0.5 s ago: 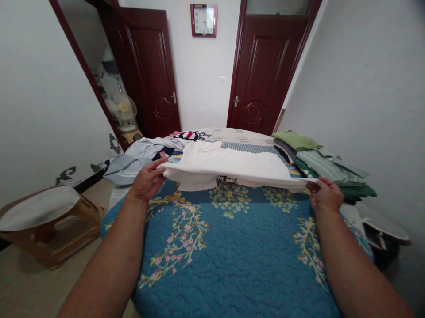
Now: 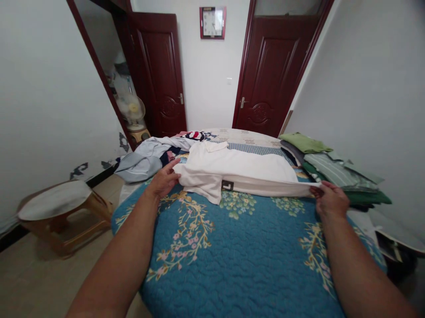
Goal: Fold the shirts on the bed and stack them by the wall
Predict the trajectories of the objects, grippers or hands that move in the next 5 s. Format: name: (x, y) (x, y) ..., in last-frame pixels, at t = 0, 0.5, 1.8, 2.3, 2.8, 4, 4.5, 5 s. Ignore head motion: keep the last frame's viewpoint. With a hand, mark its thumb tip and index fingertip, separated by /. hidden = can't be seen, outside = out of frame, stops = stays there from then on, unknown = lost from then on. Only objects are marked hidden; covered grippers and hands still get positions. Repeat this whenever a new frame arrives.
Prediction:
white T-shirt with tiger print: (237, 170) (240, 171) (236, 171) (229, 191) (235, 90) (233, 168) (233, 176) (230, 176)
left hand: (184, 175)/(182, 158) (189, 187)/(196, 179) (165, 179)/(167, 173) (168, 168)/(167, 163) (170, 33)/(169, 31) (173, 185)/(171, 180) unknown
right hand: (319, 183)/(323, 183) (315, 182)/(319, 183) (335, 186)/(339, 181) (316, 180)/(311, 175) (364, 61)/(364, 54) (330, 192)/(322, 192) (315, 208)/(314, 205) (317, 214)/(318, 211)

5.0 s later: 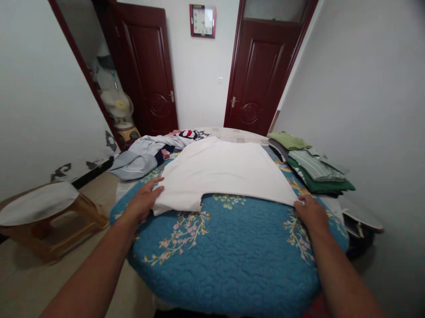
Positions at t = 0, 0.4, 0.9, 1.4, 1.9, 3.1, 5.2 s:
white T-shirt with tiger print: (223, 171) (225, 173) (225, 173) (225, 172) (229, 170) (226, 168) (225, 160)
left hand: (168, 188)/(165, 180) (171, 201)/(175, 194) (169, 191)/(171, 181) (169, 184)/(173, 179) (170, 178)/(168, 170) unknown
right hand: (298, 202)/(299, 200) (297, 202)/(298, 199) (297, 202)/(298, 202) (298, 196)/(296, 197) (295, 200)/(291, 195) (297, 192)/(293, 188) (276, 167)/(276, 163)

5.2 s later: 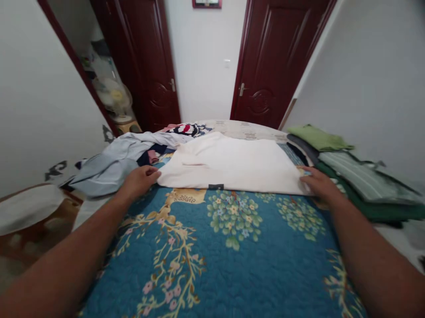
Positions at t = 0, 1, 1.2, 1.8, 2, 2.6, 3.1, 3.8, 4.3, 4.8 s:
white T-shirt with tiger print: (231, 166) (232, 190) (237, 191) (238, 189) (240, 188) (238, 188) (239, 188) (239, 186) (238, 186) (236, 188)
left hand: (161, 173)/(158, 173) (140, 200)/(142, 197) (143, 195)/(145, 190) (187, 178)/(190, 171) (193, 175)/(198, 159) (146, 191)/(144, 192) (143, 190)/(145, 192) (162, 174)/(160, 166) (178, 170)/(174, 163) (182, 162)/(183, 159)
right hand: (303, 177)/(301, 169) (326, 215)/(326, 213) (333, 217)/(331, 216) (271, 202)/(270, 201) (271, 202)/(271, 202) (272, 204)/(272, 203) (276, 206)/(279, 207) (316, 203)/(311, 201) (314, 201)/(310, 200) (313, 203)/(312, 203)

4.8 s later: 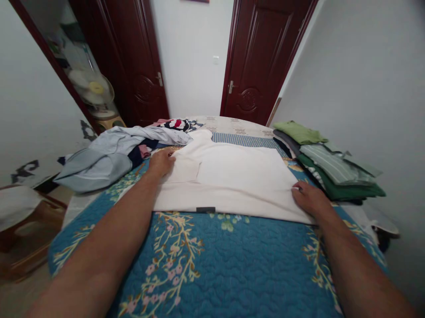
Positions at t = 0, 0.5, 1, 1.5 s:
left hand: (174, 156)/(176, 154) (168, 146)/(169, 146) (170, 143)/(171, 142) (173, 148)/(172, 140)

